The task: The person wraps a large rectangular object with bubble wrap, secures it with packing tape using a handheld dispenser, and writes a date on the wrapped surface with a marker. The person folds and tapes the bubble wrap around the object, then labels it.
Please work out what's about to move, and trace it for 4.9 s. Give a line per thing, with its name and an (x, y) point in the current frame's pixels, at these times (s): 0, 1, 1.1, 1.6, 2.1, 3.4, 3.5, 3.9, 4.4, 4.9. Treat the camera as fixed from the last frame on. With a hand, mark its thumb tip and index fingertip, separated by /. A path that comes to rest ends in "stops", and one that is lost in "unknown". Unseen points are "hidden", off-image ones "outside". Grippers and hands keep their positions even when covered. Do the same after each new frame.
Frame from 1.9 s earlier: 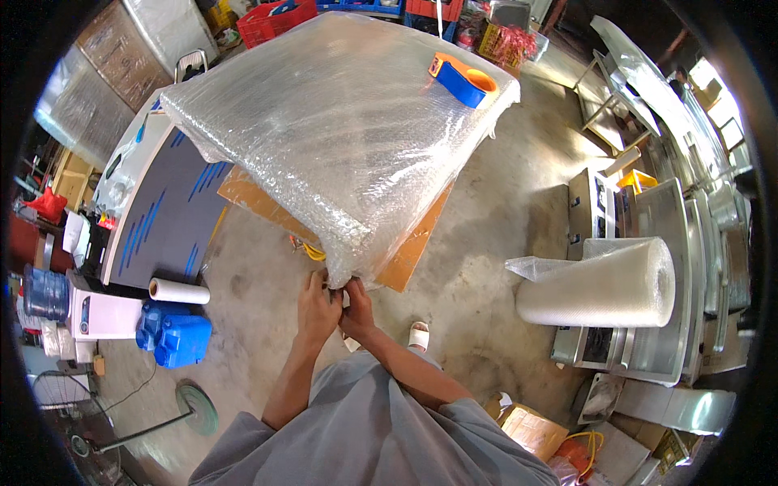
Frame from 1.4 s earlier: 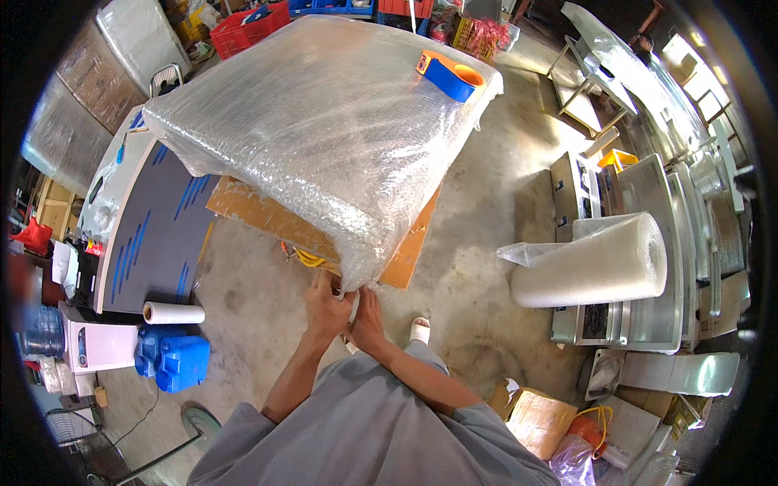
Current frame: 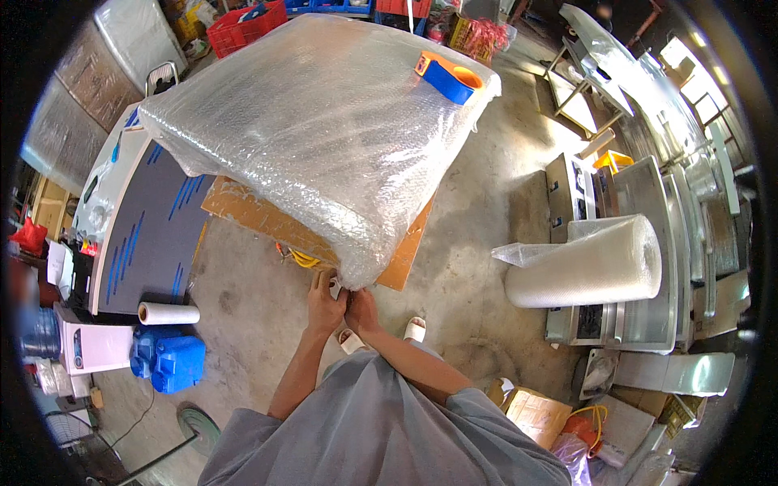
orange and blue tape dispenser: (447, 77) (447, 77) (447, 77) (440, 67) (427, 378) (417, 265) (418, 261) (446, 237) (477, 310) (384, 337)
left hand: (345, 287)/(336, 271) (359, 285)/(345, 277) (359, 284)/(345, 275) (354, 308)/(342, 292) (352, 361)/(374, 329) (286, 331)/(287, 329) (306, 345)/(313, 347) (412, 269)/(391, 249) (446, 263)/(434, 237) (336, 303)/(344, 304)
right hand: (345, 294)/(344, 284) (428, 185)/(429, 182) (440, 110)/(446, 107) (443, 84)/(460, 75) (447, 409)/(457, 373) (421, 287)/(434, 266) (423, 285)/(436, 264) (442, 250)/(458, 243) (475, 318)/(481, 322) (380, 361)/(405, 351)

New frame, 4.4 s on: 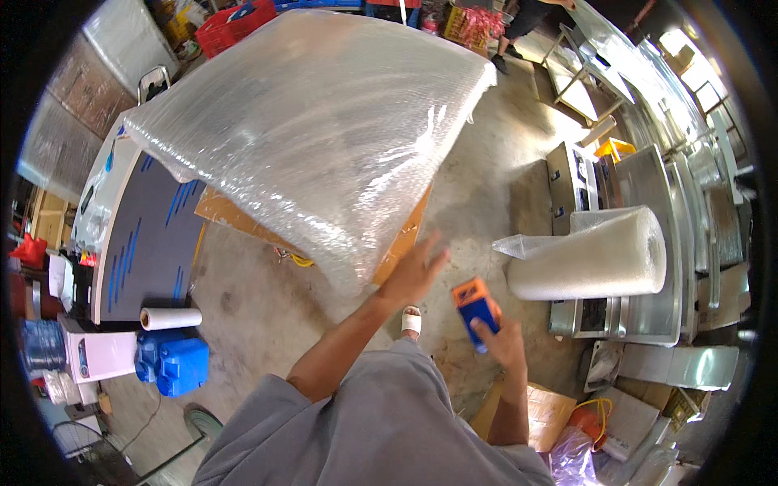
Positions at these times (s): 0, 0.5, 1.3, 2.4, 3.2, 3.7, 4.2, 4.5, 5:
orange and blue tape dispenser: (477, 311) (373, 342) (409, 265) (390, 339) (388, 330) (388, 303) (411, 257) (416, 256) (452, 268)
left hand: (443, 264)/(431, 237) (332, 305)/(340, 306) (334, 294)/(336, 296) (374, 318)/(380, 320) (332, 260)/(338, 258) (341, 239)/(328, 233) (342, 298)/(341, 299) (393, 276)/(381, 270) (391, 243)/(396, 249)
right hand: (474, 320)/(481, 323) (377, 365)/(402, 354) (407, 286)/(423, 271) (389, 353)/(407, 348) (388, 346)/(409, 340) (390, 313)/(408, 306) (406, 276)/(421, 264) (405, 273)/(422, 265) (448, 268)/(457, 279)

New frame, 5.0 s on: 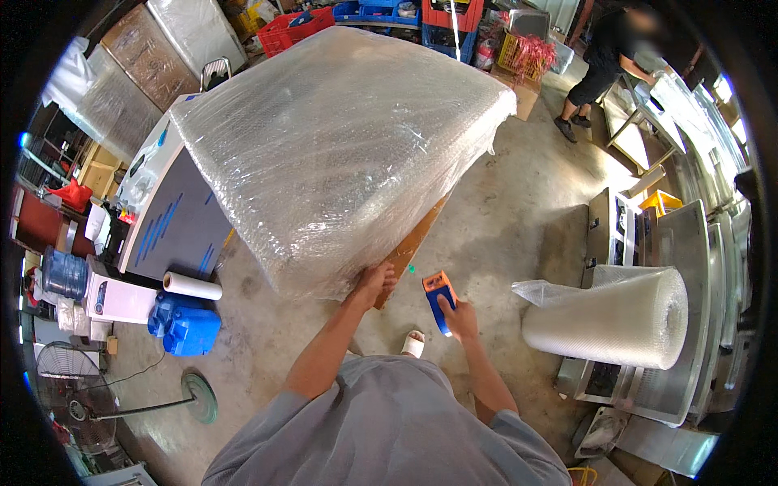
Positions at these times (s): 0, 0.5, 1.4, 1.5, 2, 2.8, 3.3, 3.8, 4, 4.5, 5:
orange and blue tape dispenser: (440, 299) (398, 327) (360, 290) (367, 297) (386, 317) (389, 370) (361, 365) (286, 335) (276, 318) (302, 282) (311, 300)
left hand: (386, 264)/(393, 270) (386, 300)/(390, 299) (297, 219)/(299, 187) (308, 230)/(310, 198) (339, 303)/(350, 279) (357, 292)/(374, 278) (359, 314)/(361, 321) (288, 310)/(295, 310) (248, 286)/(252, 289) (282, 258)/(294, 206) (293, 294)/(308, 303)
right hand: (438, 298)/(449, 311) (399, 342)/(402, 328) (362, 287)/(375, 300) (366, 294)/(372, 291) (379, 313)/(400, 328) (384, 360)/(399, 377) (359, 371)/(367, 372) (272, 343)/(291, 354) (261, 320)/(281, 324) (289, 282)/(297, 294) (318, 290)/(321, 300)

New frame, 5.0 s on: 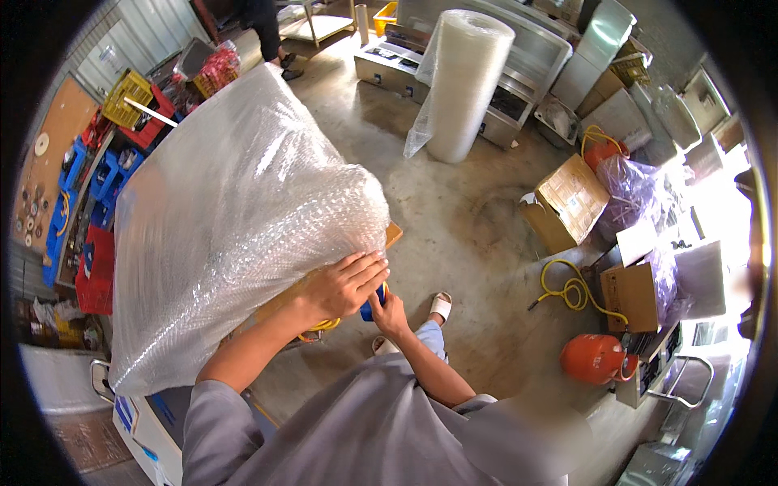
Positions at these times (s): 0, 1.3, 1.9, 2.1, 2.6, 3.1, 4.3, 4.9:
orange and blue tape dispenser: (373, 304) (432, 315) (451, 288) (466, 287) (443, 296) (441, 317) (453, 298) (462, 243)
left hand: (369, 288)/(383, 272) (378, 308)/(377, 283) (345, 261)/(363, 258) (348, 263)/(364, 258) (335, 280)/(352, 271) (323, 270)/(354, 248) (290, 329)/(341, 291) (224, 217)/(191, 227)
right hand: (366, 289)/(375, 298) (435, 303)/(425, 311) (447, 281)/(448, 298) (459, 281)/(459, 299) (439, 292)/(450, 307) (444, 311)/(451, 325) (456, 293)/(456, 309) (459, 238)/(457, 252)

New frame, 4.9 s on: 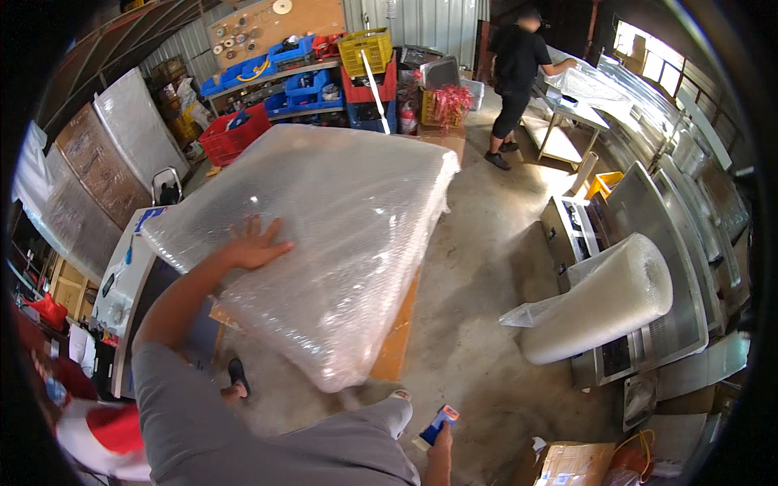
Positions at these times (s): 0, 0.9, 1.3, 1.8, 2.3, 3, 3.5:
orange and blue tape dispenser: (438, 426) (548, 300) (569, 253) (494, 176) (409, 150) stops
left hand: (291, 246)/(276, 220) (438, 200)/(440, 167) (421, 198)/(417, 174) (438, 188)/(425, 164) (426, 174)/(389, 174) (464, 194)/(459, 198) (475, 357)/(470, 356)
right hand: (446, 419)/(435, 424) (543, 305)/(537, 314) (560, 267)/(555, 282) (490, 194)/(492, 204) (412, 173)/(407, 167) (409, 171)/(402, 160) (432, 272)/(424, 266)

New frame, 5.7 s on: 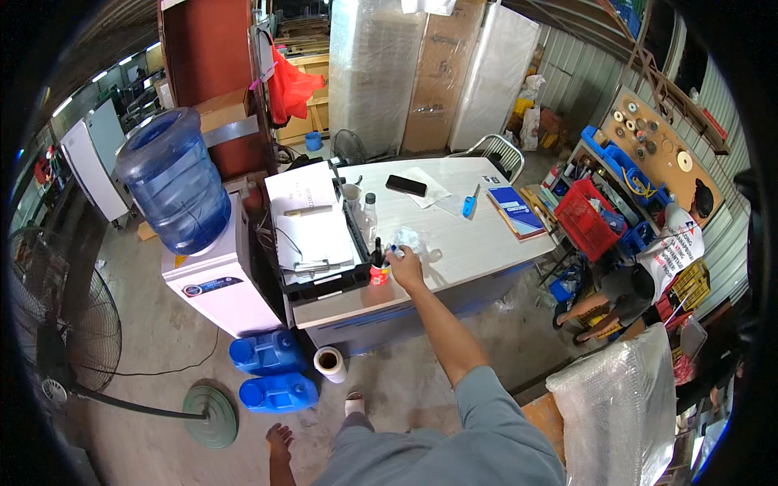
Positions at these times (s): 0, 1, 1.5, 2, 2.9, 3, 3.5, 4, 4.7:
blue and white marker: (395, 250) (428, 456) outside hidden outside outside outside outside outside
left hand: (275, 424)/(279, 423) (407, 459)/(397, 466) outside unknown
right hand: (388, 252)/(400, 245) (435, 447)/(431, 444) outside unknown

